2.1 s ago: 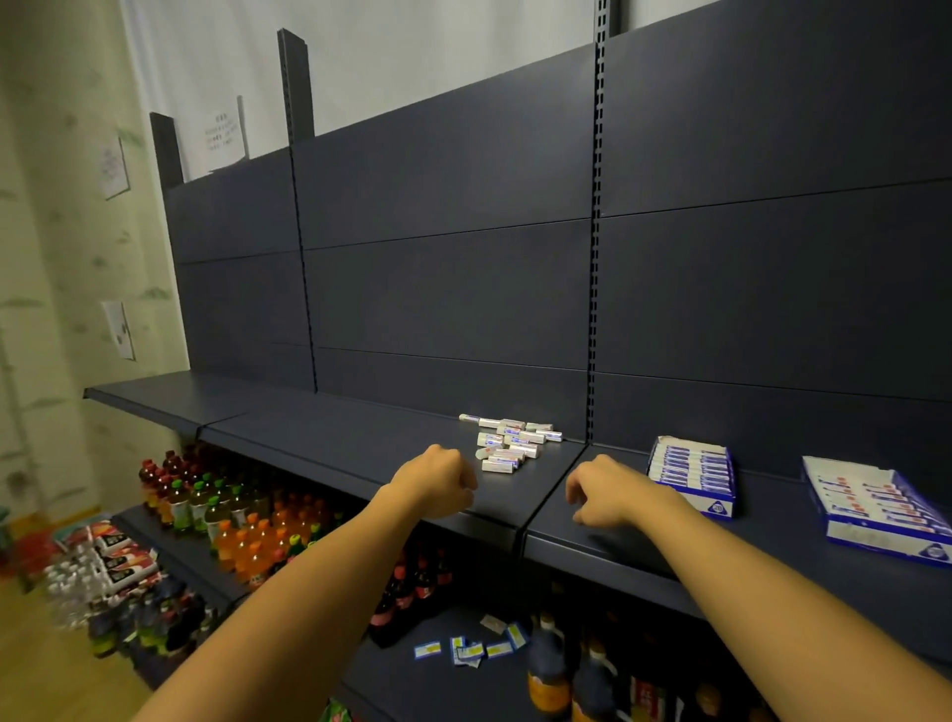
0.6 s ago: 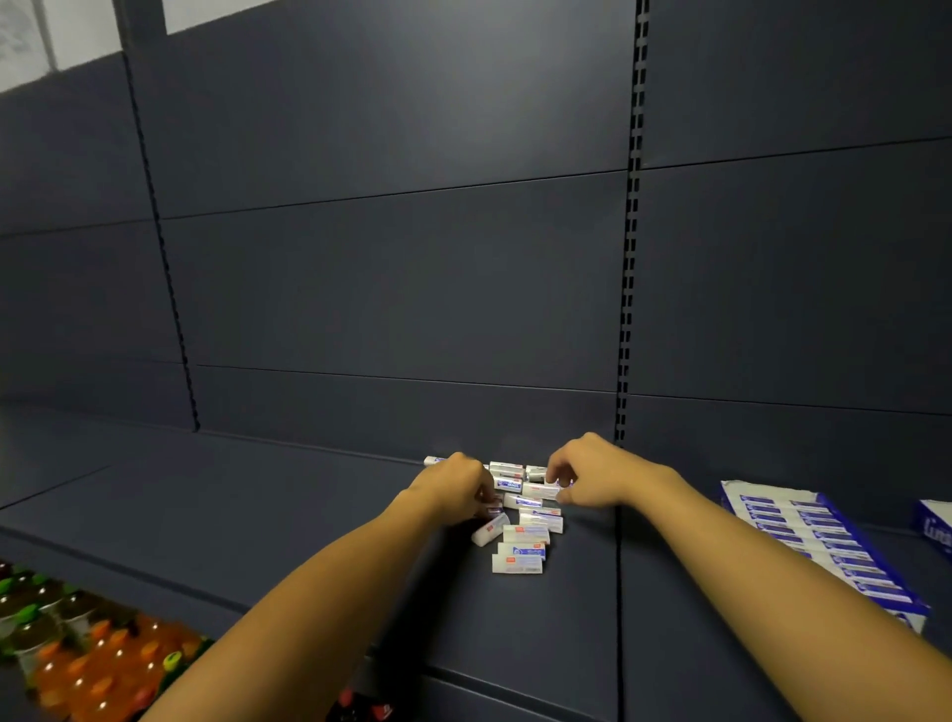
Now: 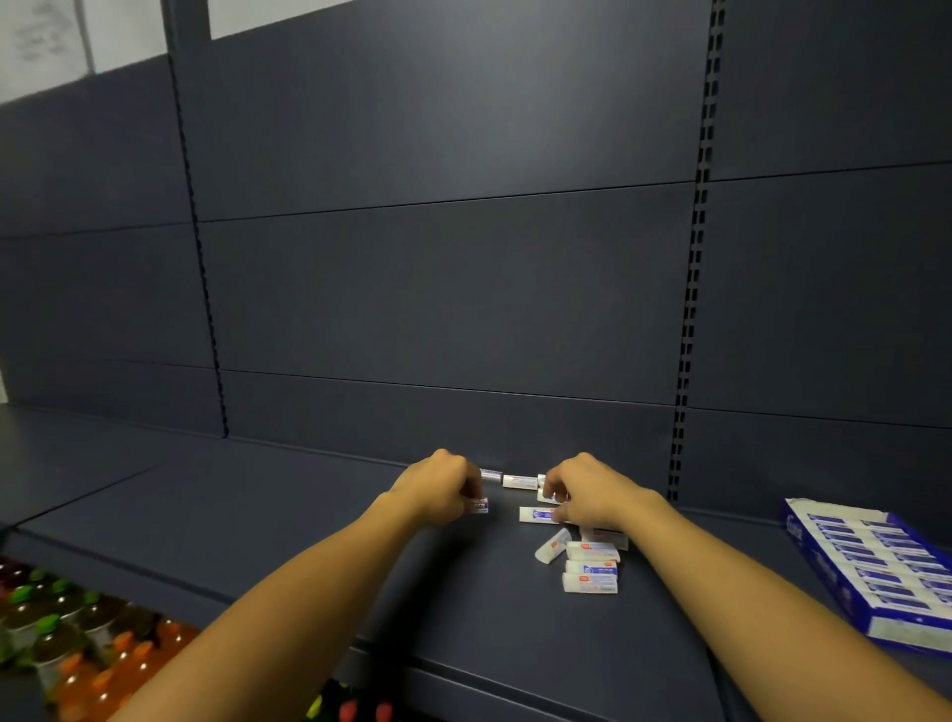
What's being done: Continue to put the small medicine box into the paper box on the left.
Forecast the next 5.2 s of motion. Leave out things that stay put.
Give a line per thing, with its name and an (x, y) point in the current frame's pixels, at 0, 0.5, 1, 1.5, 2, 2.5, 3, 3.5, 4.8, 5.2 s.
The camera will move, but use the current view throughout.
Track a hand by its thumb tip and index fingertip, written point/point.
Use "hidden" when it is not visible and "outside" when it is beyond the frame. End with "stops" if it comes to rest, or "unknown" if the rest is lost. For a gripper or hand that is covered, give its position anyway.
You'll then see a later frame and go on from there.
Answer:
small white and blue medicine box: (478, 506) (435, 507) (553, 496) (716, 548) outside outside outside outside outside outside
small white and blue medicine box: (540, 515) (531, 512) (609, 507) (846, 589) outside outside outside outside outside outside
left hand: (473, 502)/(472, 498) (431, 502)/(431, 499) (522, 487)/(530, 485) (688, 535)/(704, 541) outside outside outside outside outside outside
right hand: (553, 514)/(545, 496) (541, 517)/(535, 513) (632, 509)/(613, 500) (892, 605)/(850, 591) outside outside outside outside outside outside

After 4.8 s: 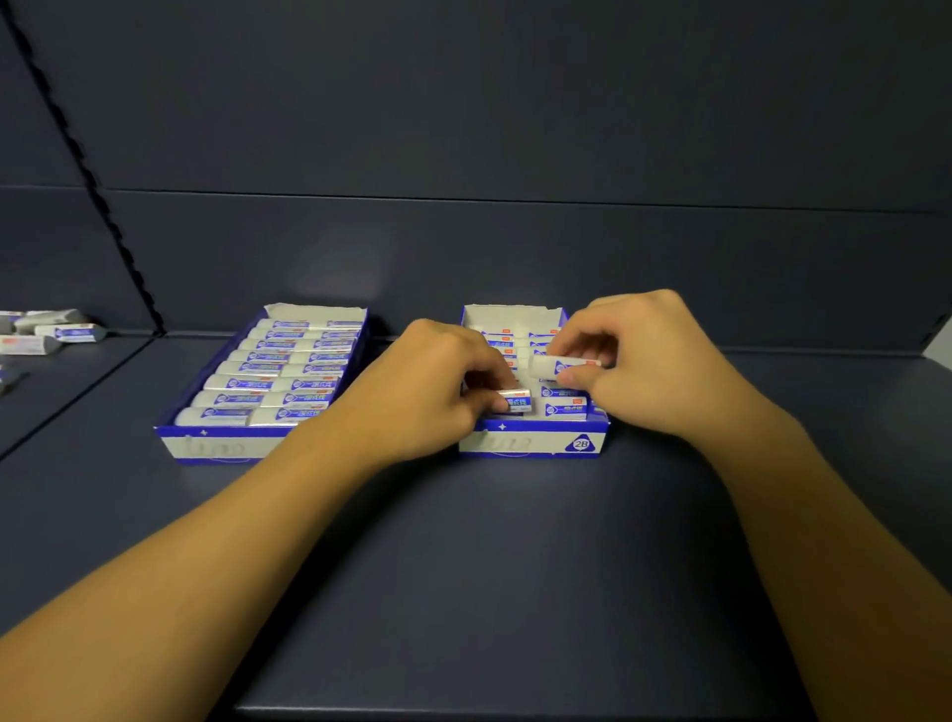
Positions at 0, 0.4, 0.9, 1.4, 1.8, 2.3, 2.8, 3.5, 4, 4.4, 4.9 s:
small white and blue medicine box: (564, 368) (562, 384) (556, 396) (557, 407) (553, 410) (546, 415) (544, 417) hidden hidden hidden hidden
left hand: (498, 400)/(510, 388) (501, 407)/(515, 396) (499, 410)/(509, 402) (501, 408)/(509, 404) (501, 407)/(509, 403) (498, 406)/(509, 400) (499, 410)/(509, 406) (369, 360)/(385, 348) outside outside outside
right hand: (556, 379)/(552, 355) (553, 394)/(548, 370) (547, 407)/(537, 383) (557, 407)/(544, 389) (559, 409)/(546, 390) (554, 409)/(539, 396) (555, 399)/(541, 403) (415, 370)/(404, 340) (127, 410)/(104, 369) outside outside

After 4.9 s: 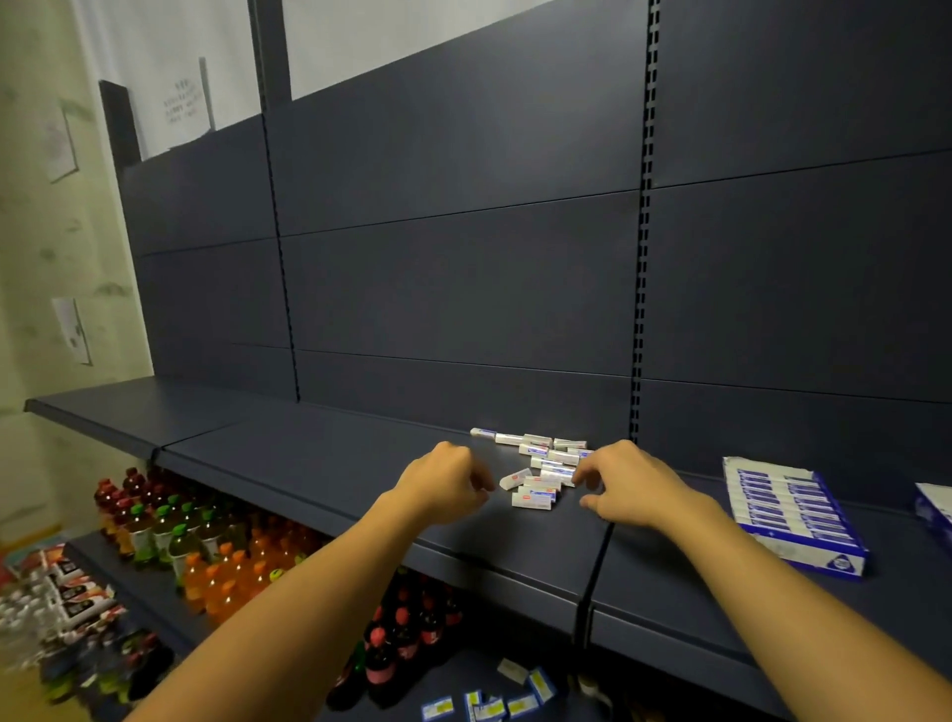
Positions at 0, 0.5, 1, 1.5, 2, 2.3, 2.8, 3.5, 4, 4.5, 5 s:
small white and blue medicine box: (483, 433) (483, 433) (483, 433) (498, 440) (480, 440) (470, 437) (468, 441) (498, 430) (589, 460) (723, 543) (892, 622)
small white and blue medicine box: (509, 439) (509, 439) (509, 439) (509, 439) (507, 439) (502, 441) (502, 444) (520, 436) (644, 489) (814, 608) outside
left hand: (485, 486)/(492, 479) (471, 445)/(484, 445) (465, 422)/(477, 424) (485, 432)/(496, 426) (464, 430)/(475, 430) (454, 429)/(463, 429) (449, 433)/(460, 434) (478, 425)/(486, 423) (561, 448)/(574, 451) (695, 533)/(704, 530) (862, 614)/(881, 610)
right hand: (583, 497)/(571, 481) (558, 444)/(550, 435) (542, 437)/(536, 430) (541, 429)/(530, 425) (514, 428)/(505, 427) (513, 432)/(503, 436) (498, 455)/(498, 438) (515, 450)/(516, 435) (634, 498)/(631, 487) (804, 631)/(802, 610) outside

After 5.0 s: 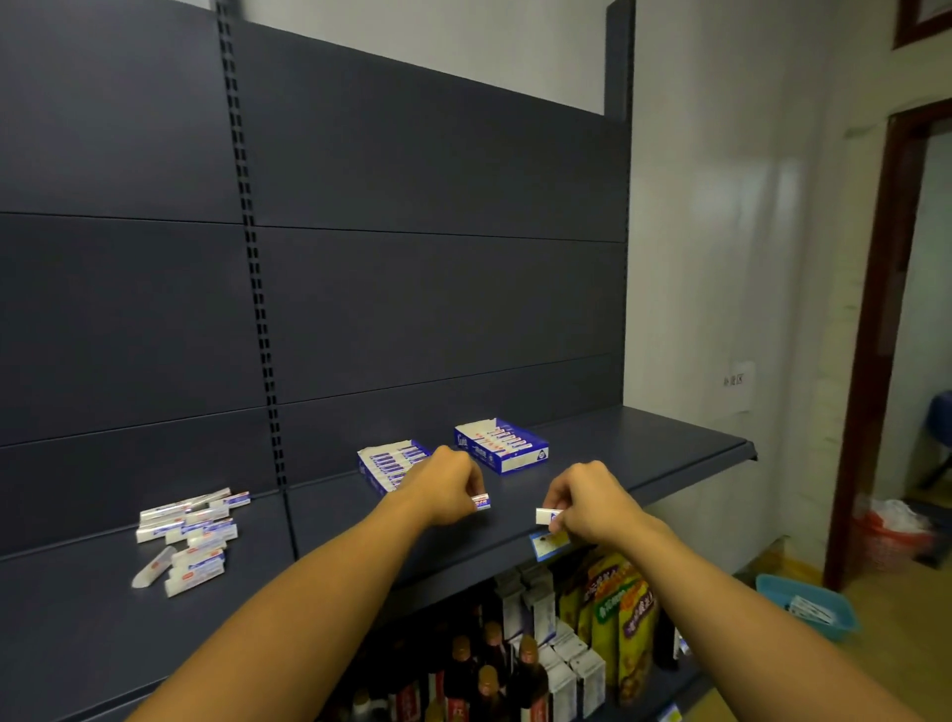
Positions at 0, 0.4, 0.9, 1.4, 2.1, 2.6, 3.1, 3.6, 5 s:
small white and blue medicine box: (479, 502) (503, 479) (502, 440) (510, 436) (514, 452) hidden hidden hidden hidden
small white and blue medicine box: (549, 517) (565, 496) (539, 443) (525, 430) (524, 449) hidden hidden hidden hidden
left hand: (472, 503)/(477, 496) (499, 479)/(502, 473) (500, 442)/(500, 434) (507, 438)/(506, 433) (509, 450)/(506, 445) (507, 450)/(510, 449) (504, 453)/(504, 450) (489, 429)/(491, 427) (232, 585)/(209, 577)
right hand: (552, 530)/(548, 516) (566, 506)/(561, 495) (541, 451)/(538, 443) (529, 434)/(521, 425) (534, 444)/(523, 445) (534, 443)/(524, 448) (530, 447)/(524, 451) (527, 425)/(519, 427) (365, 514)/(348, 512)

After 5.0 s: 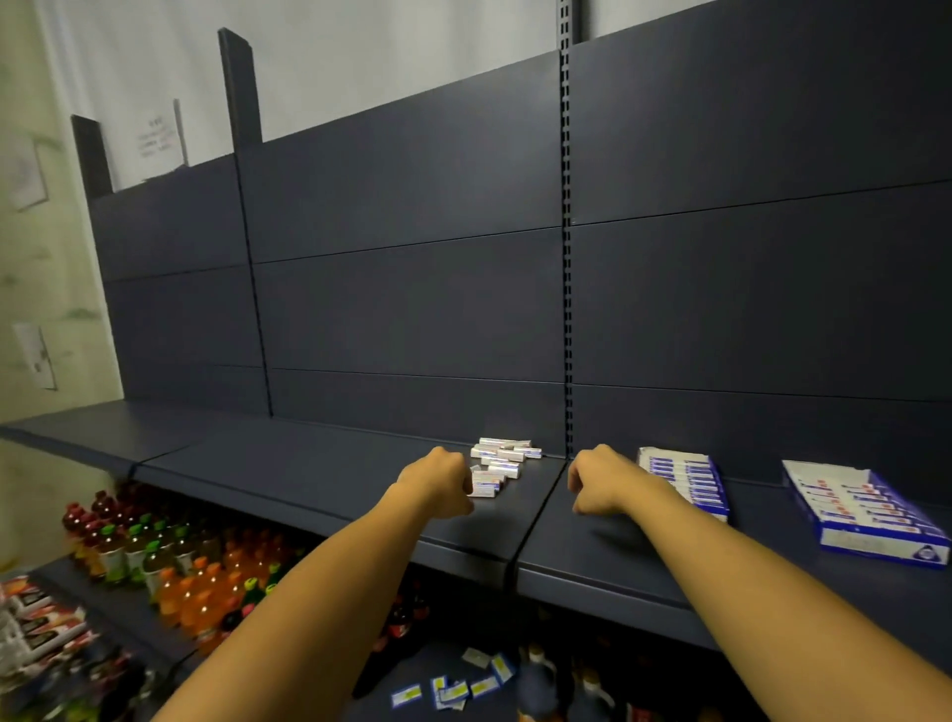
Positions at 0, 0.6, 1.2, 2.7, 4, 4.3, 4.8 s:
small white and blue medicine box: (465, 474) (465, 474) (469, 474) (477, 465) (589, 476) (647, 494) (734, 508)
small white and blue medicine box: (503, 469) (503, 469) (503, 469) (504, 453) (633, 493) (718, 534) (832, 558)
left hand: (469, 503)/(464, 491) (431, 488)/(434, 475) (469, 465)/(454, 474) (458, 468)/(470, 454) (571, 473)/(577, 466) (631, 490)/(633, 482) (712, 500)/(721, 492)
right hand: (584, 502)/(573, 494) (518, 481)/(511, 474) (525, 453)/(515, 453) (511, 460)/(510, 456) (644, 505)/(640, 491) (738, 545)/(728, 539) (854, 576)/(840, 558)

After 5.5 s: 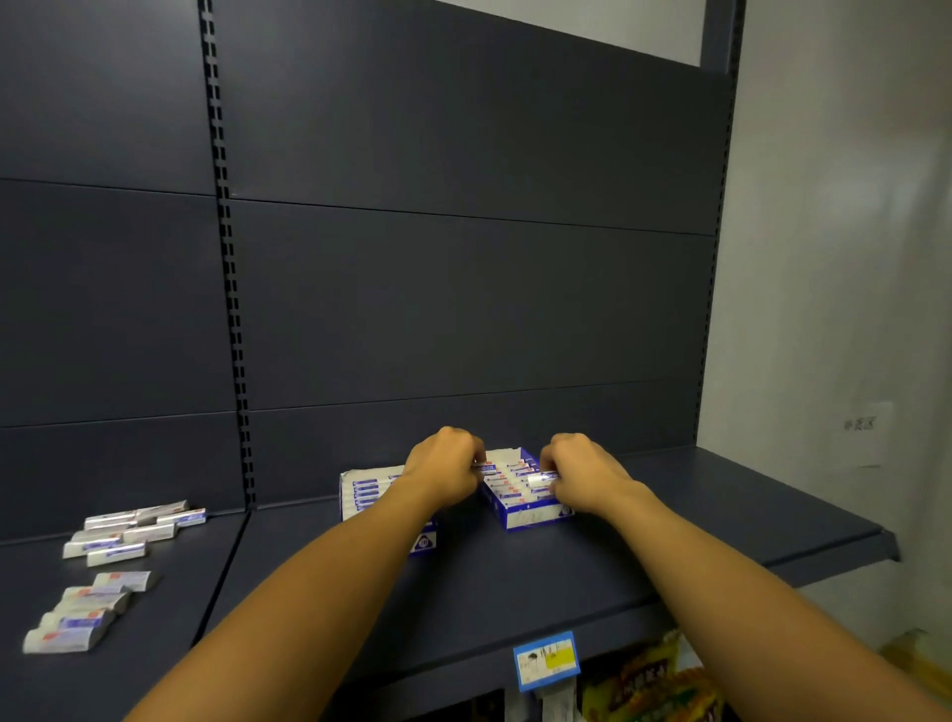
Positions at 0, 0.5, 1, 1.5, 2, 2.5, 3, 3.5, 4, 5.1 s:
small white and blue medicine box: (485, 467) (484, 445) (496, 435) (491, 449) (496, 455) stops
small white and blue medicine box: (541, 479) (524, 448) (523, 433) (517, 443) (520, 450) (514, 450) (512, 455) (509, 462) (520, 456) (520, 456)
left hand: (479, 470)/(482, 457) (476, 446)/(480, 438) (488, 435)/(491, 428) (477, 450)/(482, 442) (484, 457)/(487, 447) (484, 457)/(485, 449) (476, 459)/(485, 454) (475, 462)/(485, 453) (470, 447)/(476, 442) (212, 534)/(206, 533)
right hand: (560, 481)/(546, 469) (532, 453)/(521, 442) (523, 441)/(517, 432) (516, 451)/(511, 444) (516, 455)/(512, 446) (509, 457)/(504, 444) (514, 460)/(506, 451) (509, 466)/(503, 455) (516, 456)/(507, 442) (360, 493)/(350, 485)

